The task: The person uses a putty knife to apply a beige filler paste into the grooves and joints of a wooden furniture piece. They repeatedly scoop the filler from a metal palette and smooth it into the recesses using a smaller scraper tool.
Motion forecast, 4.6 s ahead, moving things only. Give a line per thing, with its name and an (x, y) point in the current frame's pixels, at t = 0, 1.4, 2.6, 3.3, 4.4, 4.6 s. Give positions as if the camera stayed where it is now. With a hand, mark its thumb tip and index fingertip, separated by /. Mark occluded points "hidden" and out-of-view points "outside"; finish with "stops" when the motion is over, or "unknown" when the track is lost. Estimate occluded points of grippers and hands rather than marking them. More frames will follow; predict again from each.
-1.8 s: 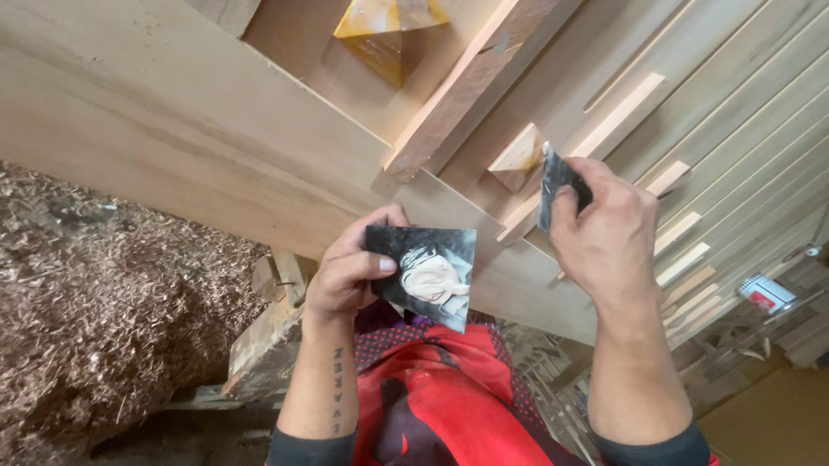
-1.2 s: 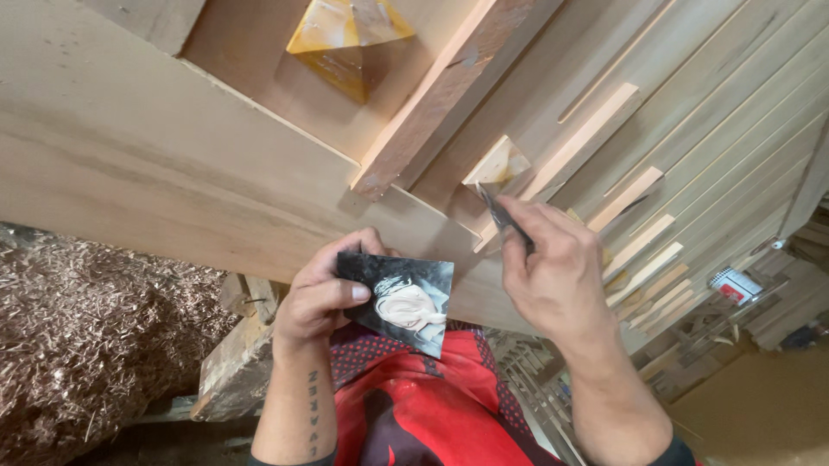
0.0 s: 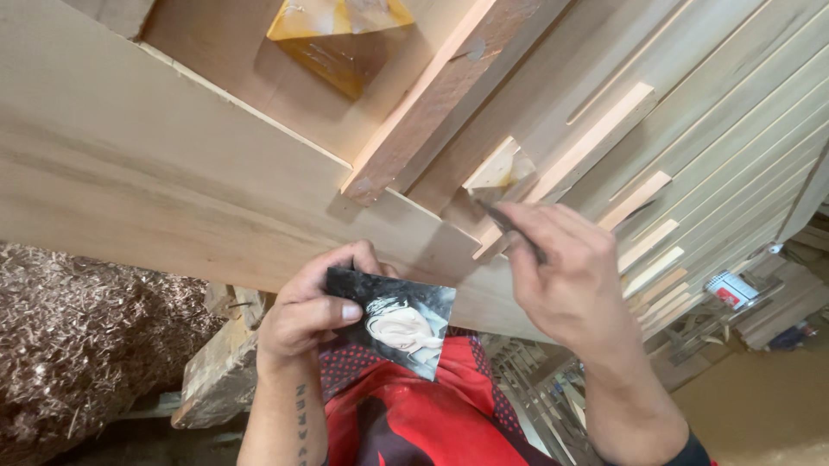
dark metal palette with beige filler: (395, 317) (387, 305) (381, 300) (390, 305) (389, 305) (396, 305)
small metal scraper blade: (510, 229) (580, 224) (549, 212) (541, 208) (545, 154) (539, 169)
left hand: (353, 312)/(376, 285) (336, 307)/(354, 280) (328, 307)/(350, 272) (343, 312)/(363, 284) (337, 311)/(359, 284) (346, 312)/(364, 285)
right hand: (516, 236)/(502, 206) (598, 218)/(588, 186) (555, 199)/(552, 165) (539, 205)/(520, 176) (559, 196)/(514, 179) (552, 216)/(502, 192)

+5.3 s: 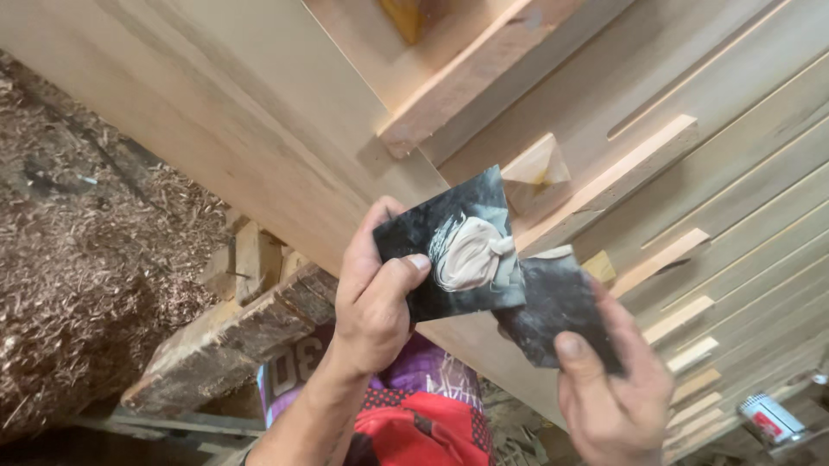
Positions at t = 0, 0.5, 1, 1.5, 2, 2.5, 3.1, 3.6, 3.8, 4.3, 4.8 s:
dark metal palette with beige filler: (453, 250) (416, 279) (408, 284) (304, 231) (306, 267) (306, 266) (305, 258) (288, 257) (274, 257) (268, 252) (278, 252)
small metal scraper blade: (557, 312) (526, 306) (525, 290) (618, 340) (694, 389) (617, 219) (597, 191) (642, 176) (638, 167) (642, 165) (640, 174)
left hand: (419, 260)/(417, 235) (373, 284)/(374, 257) (380, 295)/(380, 278) (267, 256)/(259, 229) (268, 273)/(279, 256) (261, 267)/(279, 246) (260, 261)/(279, 234) (246, 260)/(262, 240) (231, 259)/(256, 235) (233, 255)/(249, 239) (239, 253)/(262, 238)
right hand: (567, 338)/(584, 280) (549, 334)/(531, 295) (538, 342)/(494, 299) (652, 342)/(659, 300) (820, 406)/(721, 395) (564, 243)/(568, 208) (544, 217)/(549, 183) (608, 211)/(603, 183) (598, 214)/(597, 195) (593, 222)/(589, 199) (594, 234)/(587, 206)

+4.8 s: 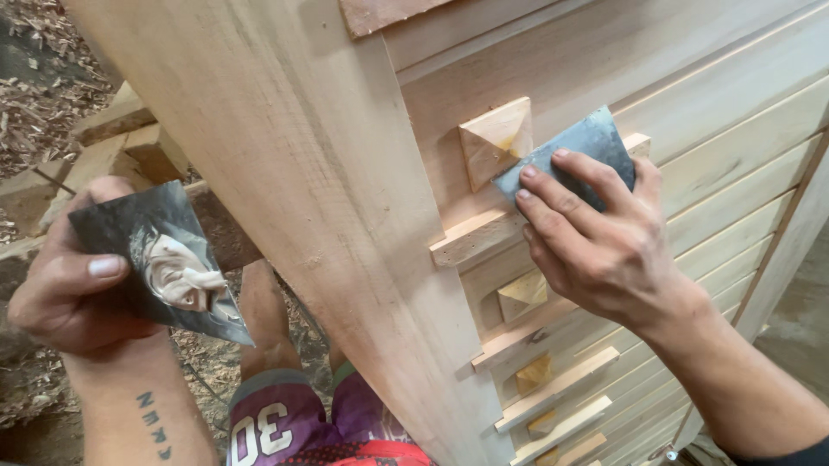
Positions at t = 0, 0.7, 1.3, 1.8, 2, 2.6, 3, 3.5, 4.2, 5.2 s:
dark metal palette with beige filler: (158, 261) (156, 264) (152, 275) (153, 278) (152, 276) (152, 268) (193, 288) (247, 282) (310, 285) (336, 223)
small metal scraper blade: (571, 164) (572, 150) (590, 151) (580, 158) (556, 176) (542, 226) (529, 250) (533, 273) (511, 263) (524, 247)
left hand: (93, 264)/(131, 242) (92, 272)/(124, 246) (88, 275)/(124, 256) (92, 280)/(127, 267) (89, 275)/(127, 257) (89, 275)/(117, 244) (134, 286)/(169, 253) (196, 277)/(226, 245) (260, 303)/(266, 268) (294, 247)/(284, 218)
right hand: (530, 225)/(525, 196) (530, 210)/(526, 199) (536, 208)/(535, 189) (535, 218)/(530, 192) (514, 228)/(512, 199) (508, 284)/(502, 245) (485, 293)/(488, 261) (498, 307)/(501, 266) (481, 305)/(481, 263) (491, 288)/(497, 249)

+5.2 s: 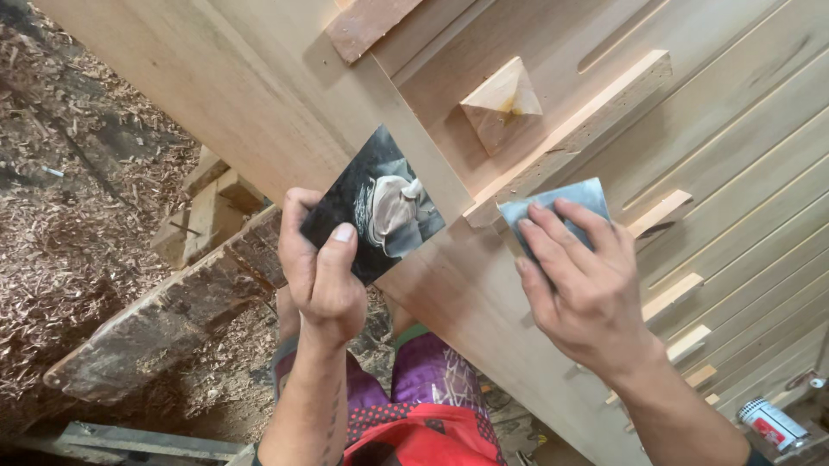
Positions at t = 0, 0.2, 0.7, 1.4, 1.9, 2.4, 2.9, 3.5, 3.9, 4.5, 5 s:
dark metal palette with beige filler: (374, 208) (371, 216) (374, 205) (353, 211) (350, 215) (344, 214) (346, 217) (344, 217) (341, 218) (342, 211) (339, 218)
small metal scraper blade: (557, 221) (536, 216) (519, 232) (578, 197) (583, 195) (583, 195) (616, 167) (652, 139) (681, 121) (684, 117) (729, 93)
left hand: (340, 229)/(332, 206) (338, 241)/(330, 216) (342, 232)/(333, 204) (324, 240)/(315, 219) (318, 242)/(311, 220) (313, 241)/(303, 217) (313, 242)/(297, 216) (311, 238)/(297, 221) (310, 240)/(299, 223) (309, 238)/(304, 219) (307, 243)/(303, 229)
right hand: (526, 262)/(527, 225) (498, 256)/(501, 220) (489, 271)/(488, 233) (541, 224)/(545, 185) (552, 237)/(553, 195) (545, 237)/(549, 196) (570, 209)/(579, 169) (609, 172)/(620, 131) (641, 159)/(651, 114) (639, 151)/(661, 102) (658, 123)/(684, 81)

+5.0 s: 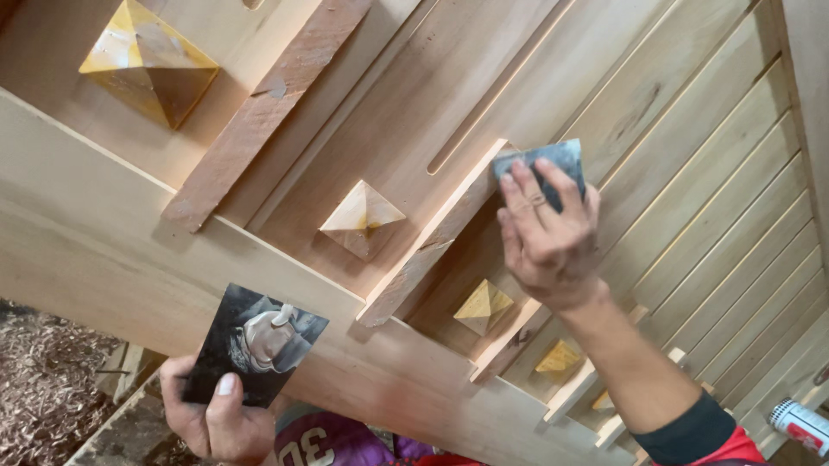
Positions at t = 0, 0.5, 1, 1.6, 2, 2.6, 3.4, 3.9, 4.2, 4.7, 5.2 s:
dark metal palette with beige filler: (254, 347) (250, 342) (418, 282) (486, 290) (450, 301) (358, 325) (295, 296) (324, 313) (320, 312) (335, 316) (368, 295)
small metal scraper blade: (541, 175) (496, 194) (517, 322) (583, 292) (545, 335) (525, 296) (519, 257) (514, 249) (497, 252) (514, 237) (537, 252)
left hand: (225, 381)/(218, 369) (223, 364)/(189, 361) (377, 297)/(376, 268) (460, 295)/(454, 285) (428, 321)/(421, 306) (324, 331)/(331, 311) (270, 274)/(278, 266) (291, 290)/(302, 286) (291, 286)/(298, 285) (302, 294)/(313, 292) (323, 287)/(331, 279)
right hand: (501, 205)/(504, 173) (500, 218)/(490, 190) (551, 348)/(525, 307) (574, 333)/(577, 304) (549, 362)/(538, 333) (560, 286)/(522, 270) (511, 267)/(517, 242) (499, 261)/(505, 236) (497, 267)/(495, 247) (517, 249)/(515, 231) (514, 293)/(506, 255)

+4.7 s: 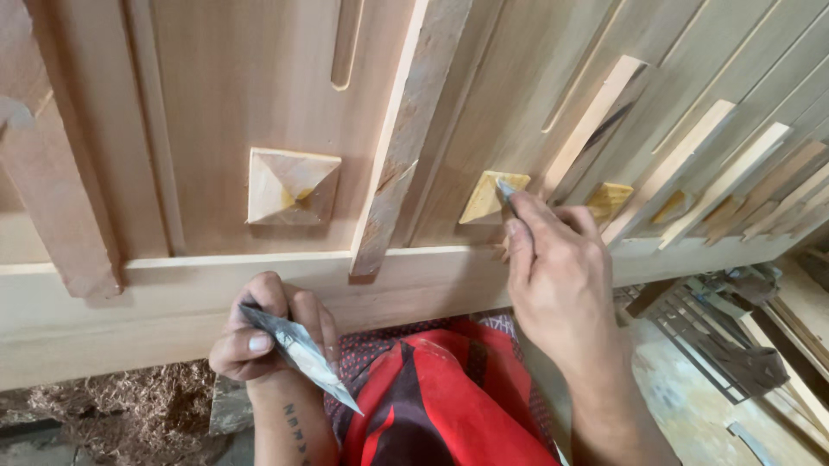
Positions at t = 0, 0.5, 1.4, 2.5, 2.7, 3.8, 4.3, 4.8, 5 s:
dark metal palette with beige filler: (299, 351) (318, 338) (306, 313) (212, 278) (211, 269) (204, 283) (172, 309) (173, 299) (160, 294)
small metal scraper blade: (510, 205) (542, 224) (511, 215) (384, 233) (399, 249) (440, 245) (420, 253) (377, 242) (385, 264)
left hand: (254, 343)/(271, 330) (257, 350)/(276, 325) (244, 333)/(263, 301) (182, 306)/(147, 260) (184, 293)/(138, 245) (181, 301)/(143, 255) (157, 329)/(145, 303) (152, 325)/(137, 294) (132, 325)/(105, 282)
right hand: (514, 223)/(513, 193) (517, 279)/(499, 235) (490, 264)/(467, 234) (403, 251)/(403, 225) (416, 300)/(383, 262) (431, 281)/(404, 260) (420, 295)/(398, 254) (398, 266)/(388, 237) (418, 292)/(398, 254)

